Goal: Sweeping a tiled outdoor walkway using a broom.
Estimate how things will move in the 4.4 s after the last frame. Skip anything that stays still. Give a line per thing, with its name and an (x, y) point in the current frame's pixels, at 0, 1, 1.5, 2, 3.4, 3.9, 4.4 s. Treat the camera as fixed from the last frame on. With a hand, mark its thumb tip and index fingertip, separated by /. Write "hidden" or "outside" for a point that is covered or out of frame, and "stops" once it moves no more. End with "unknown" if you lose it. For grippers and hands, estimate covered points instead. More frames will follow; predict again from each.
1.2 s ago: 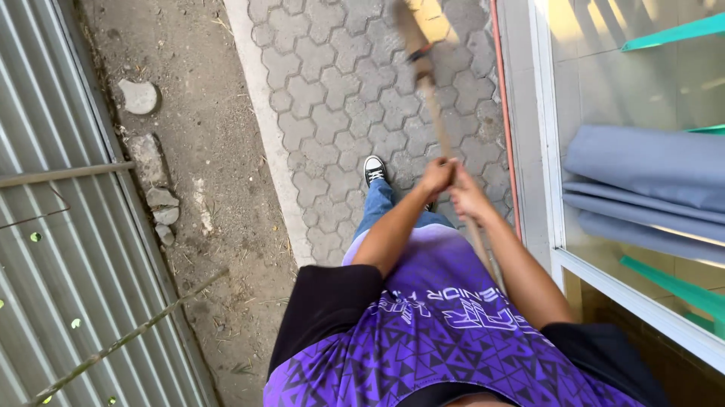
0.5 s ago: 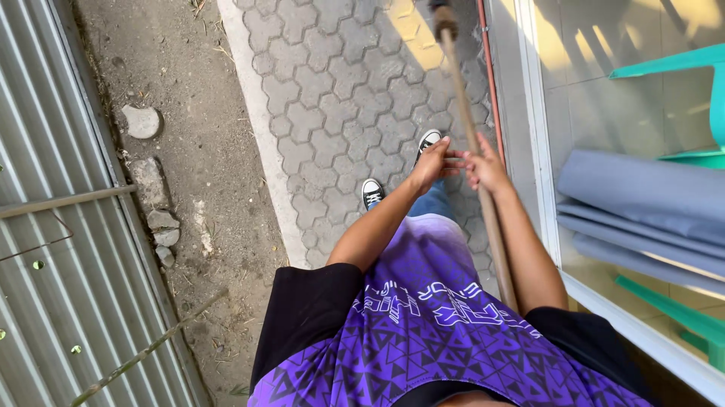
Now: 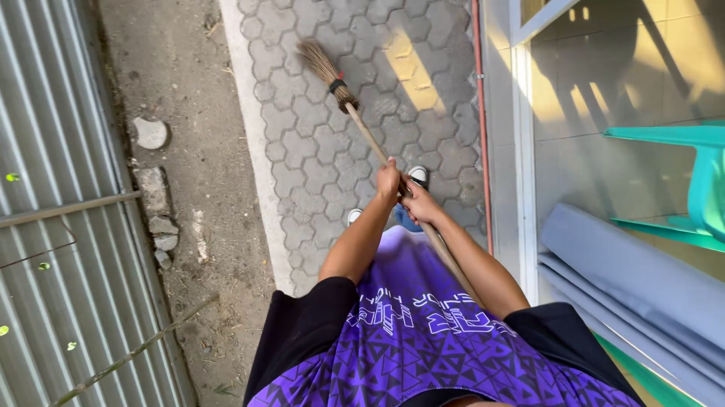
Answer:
long-handled stick broom: (381, 155) (442, 121) (365, 145) (312, 186) (398, 111) (439, 43) (403, 65)
left hand: (395, 157)/(395, 166) (465, 148)/(458, 148) (396, 170)/(389, 165) (341, 192)/(341, 193) (364, 119)/(372, 134) (454, 68)/(456, 73) (419, 78)/(418, 79)
right hand: (404, 203)/(402, 175) (454, 177)/(464, 149) (393, 202)/(399, 176) (339, 218)/(335, 196) (416, 122)/(406, 139) (458, 101)/(461, 63) (430, 120)/(431, 90)

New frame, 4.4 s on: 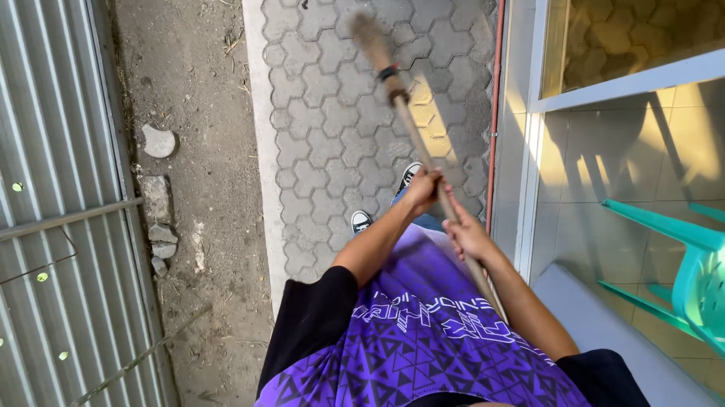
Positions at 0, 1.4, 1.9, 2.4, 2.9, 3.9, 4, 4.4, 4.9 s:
long-handled stick broom: (426, 158) (346, 138) (407, 96) (353, 91) (349, 108) (466, 249) (442, 248) (444, 289) (453, 305)
left hand: (439, 168)/(438, 167) (363, 153)/(363, 150) (421, 113)/(419, 112) (371, 109)/(370, 107) (354, 117)/(356, 116) (461, 260)/(458, 248) (438, 265)/(437, 256) (442, 292)/(437, 280) (448, 320)/(449, 310)
right hand: (448, 220)/(451, 190) (369, 182)/(373, 155) (405, 140)/(415, 117) (370, 141)/(376, 116) (353, 149)/(360, 126) (444, 300)/(469, 276) (422, 304)/(439, 279) (420, 341)/(438, 320) (430, 370)/(447, 348)

